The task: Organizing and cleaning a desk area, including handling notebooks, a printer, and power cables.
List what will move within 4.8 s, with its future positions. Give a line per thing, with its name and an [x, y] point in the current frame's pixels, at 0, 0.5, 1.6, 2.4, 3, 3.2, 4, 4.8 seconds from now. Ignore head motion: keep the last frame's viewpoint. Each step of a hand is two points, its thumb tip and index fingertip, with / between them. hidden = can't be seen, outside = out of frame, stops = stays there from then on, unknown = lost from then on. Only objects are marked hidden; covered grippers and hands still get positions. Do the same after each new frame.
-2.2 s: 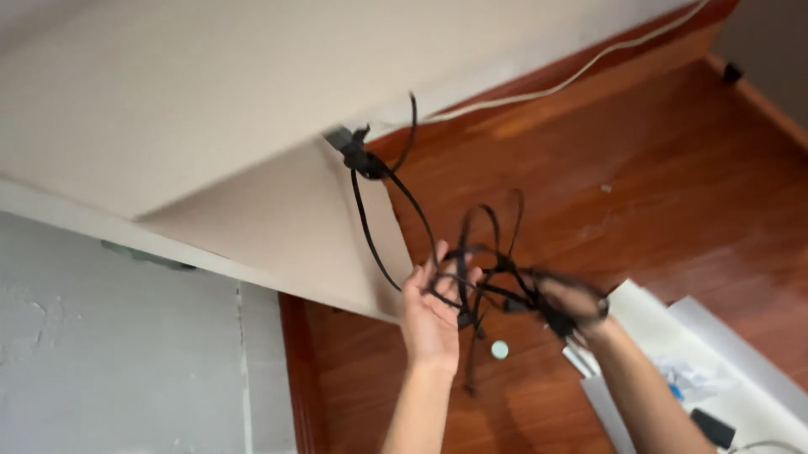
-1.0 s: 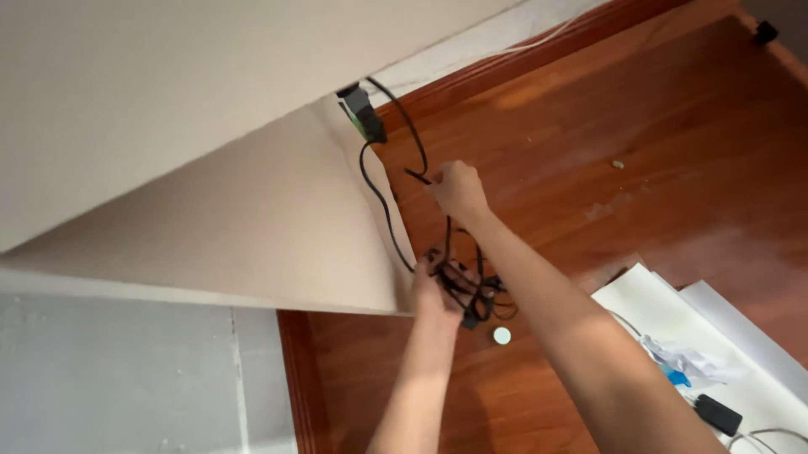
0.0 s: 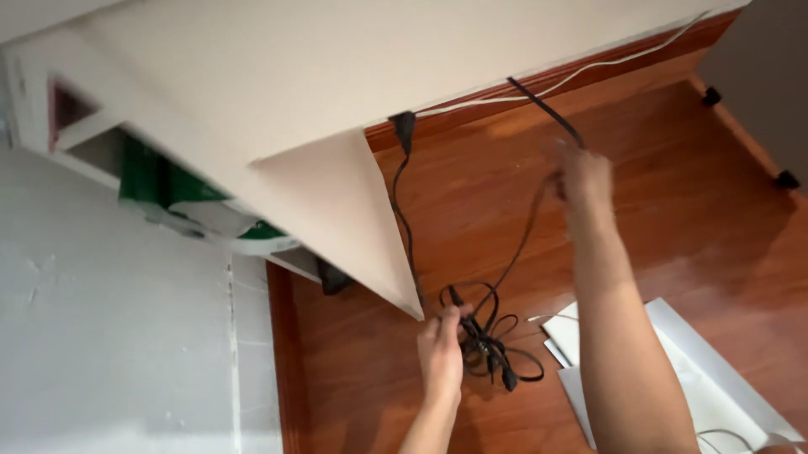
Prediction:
tangled black power cable bundle: [486, 343] [491, 340] [506, 347] [511, 362] [537, 411] [508, 387] [495, 365] [546, 358]
long black cord with plug: [540, 195] [562, 252] [429, 310] [433, 276] [370, 195] [370, 195] [370, 195] hidden
left hand: [453, 308]/[467, 314] [443, 302]/[457, 302] [463, 312]/[474, 320] [458, 303]/[459, 308] [519, 425]/[527, 420] [526, 425]/[518, 410] [494, 334]/[517, 337] [472, 407]/[490, 375]
right hand: [557, 141]/[560, 164] [561, 185]/[574, 212] [511, 324]/[513, 339] [528, 407]/[494, 409] [544, 334]/[525, 331] [559, 329]/[539, 323] [558, 443]/[551, 438] [510, 347]/[491, 321]

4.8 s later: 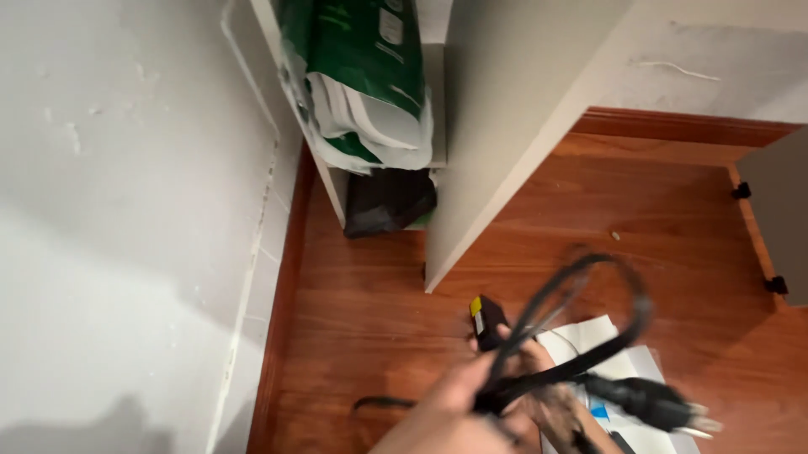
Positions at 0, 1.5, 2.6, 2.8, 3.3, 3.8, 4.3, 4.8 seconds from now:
tangled black power cable bundle: [549, 372] [440, 129] [447, 146] [462, 96] [457, 109] [456, 109] [444, 119] [431, 99]
left hand: [493, 381]/[509, 363] [451, 98]/[451, 101] [395, 168]/[404, 163] [437, 90]/[429, 31] [434, 131]/[437, 90] [441, 137]/[423, 91] [413, 179]/[431, 128] [405, 182]/[418, 146]
right hand: [506, 356]/[490, 330] [379, 213]/[438, 189] [442, 190]/[448, 184] [449, 124]/[477, 103] [435, 160]/[453, 130] [419, 186]/[454, 153] [462, 192]/[455, 181] [459, 114]/[473, 80]

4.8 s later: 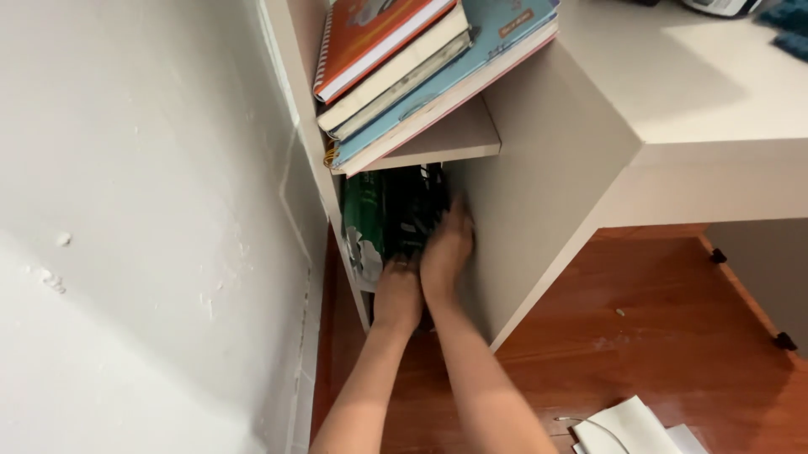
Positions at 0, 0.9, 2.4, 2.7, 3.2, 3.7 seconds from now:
tangled black power cable bundle: [417, 214] [414, 219] [458, 186] stops
black adapter with wrapped cord: outside outside [625, 98] [473, 176] [437, 204] [454, 343]
left hand: [409, 287]/[414, 254] [425, 269]/[428, 234] [561, 166]/[523, 94] [422, 222]/[425, 190] [420, 227]/[410, 210] unknown
right hand: [446, 225]/[451, 198] [431, 238]/[434, 232] [612, 198]/[645, 74] [469, 239]/[454, 184] [468, 258]/[443, 215] [444, 317]/[428, 320]

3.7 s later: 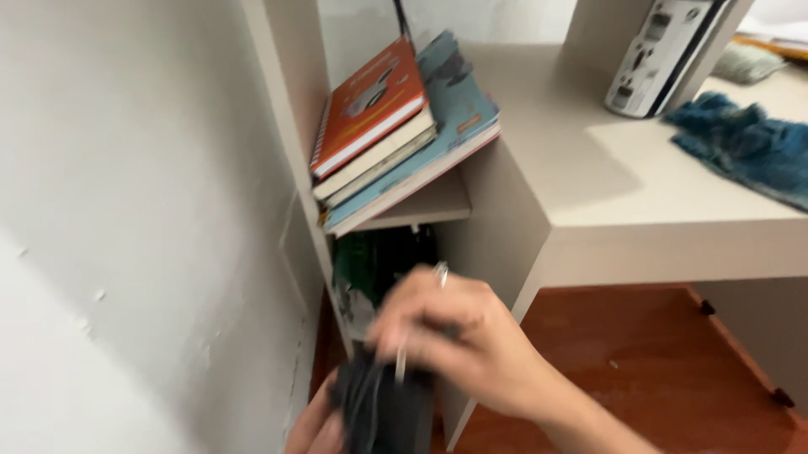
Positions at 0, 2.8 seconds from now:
right hand: [390, 374]/[379, 377] outside

